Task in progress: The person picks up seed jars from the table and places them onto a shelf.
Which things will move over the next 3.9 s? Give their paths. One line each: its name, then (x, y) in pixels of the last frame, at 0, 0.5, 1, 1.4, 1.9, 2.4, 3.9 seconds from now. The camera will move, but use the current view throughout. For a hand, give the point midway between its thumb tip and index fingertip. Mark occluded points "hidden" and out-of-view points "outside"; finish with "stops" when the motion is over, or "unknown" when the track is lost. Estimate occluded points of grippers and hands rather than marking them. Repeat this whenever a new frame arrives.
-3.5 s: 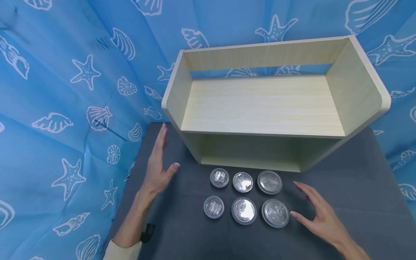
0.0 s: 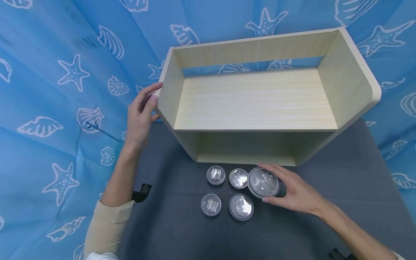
large clear lidded seed jar: (263, 182) (259, 174) (251, 160) (242, 148) (229, 129) (219, 113) (198, 95)
right hand: (264, 182) (259, 174) (252, 161) (243, 149) (228, 130) (218, 111) (198, 89)

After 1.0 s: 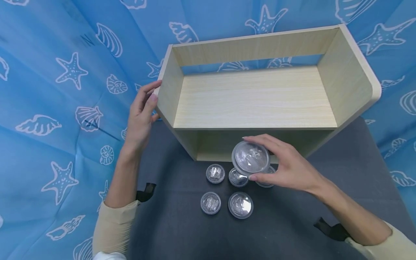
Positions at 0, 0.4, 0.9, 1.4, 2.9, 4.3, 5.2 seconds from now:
large clear lidded seed jar: (251, 159) (242, 146) (229, 128) (218, 111) (197, 93) stops
right hand: (251, 159) (242, 147) (228, 128) (217, 110) (197, 88) (221, 95) (254, 120)

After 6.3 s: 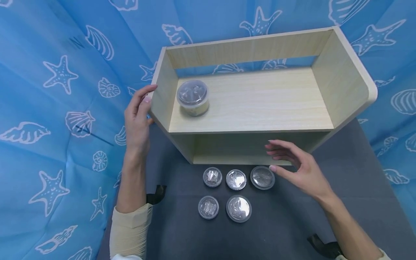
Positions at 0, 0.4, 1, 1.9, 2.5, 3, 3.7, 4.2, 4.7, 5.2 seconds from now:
large clear lidded seed jar: (262, 178) (262, 178) (262, 178) (261, 177) (262, 177) (264, 175) (265, 172) (266, 167) (268, 157) (266, 142)
right hand: (275, 156) (274, 163) (272, 172) (266, 178) (265, 179) (268, 176) (269, 174) (271, 171) (273, 162) (274, 145)

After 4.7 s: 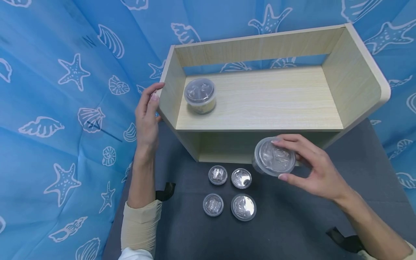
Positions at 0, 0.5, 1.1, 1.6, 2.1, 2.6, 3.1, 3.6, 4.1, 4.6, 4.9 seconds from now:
large clear lidded seed jar: (274, 157) (273, 142) (271, 114) (266, 92) (254, 93) stops
right hand: (280, 161) (281, 145) (282, 113) (275, 92) (262, 90) (259, 90) (259, 91) (265, 87) (280, 98) (289, 120) (285, 135)

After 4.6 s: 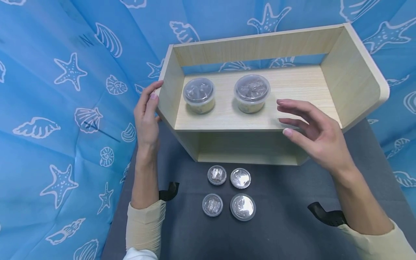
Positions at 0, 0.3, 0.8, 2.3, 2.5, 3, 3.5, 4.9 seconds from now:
right hand: (288, 119) (285, 135) (279, 157) (251, 200) (251, 203) (250, 207) (247, 209) (248, 204)

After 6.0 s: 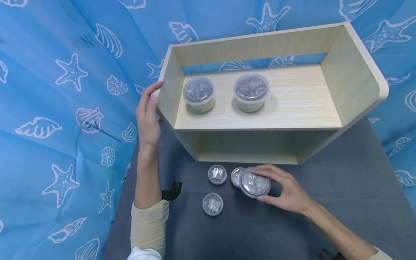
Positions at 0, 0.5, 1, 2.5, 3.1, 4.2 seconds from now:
large clear lidded seed jar: (255, 183) (266, 171) (278, 159) (310, 112) (306, 96) (299, 90)
right hand: (259, 186) (270, 174) (284, 161) (314, 112) (311, 96) (304, 87)

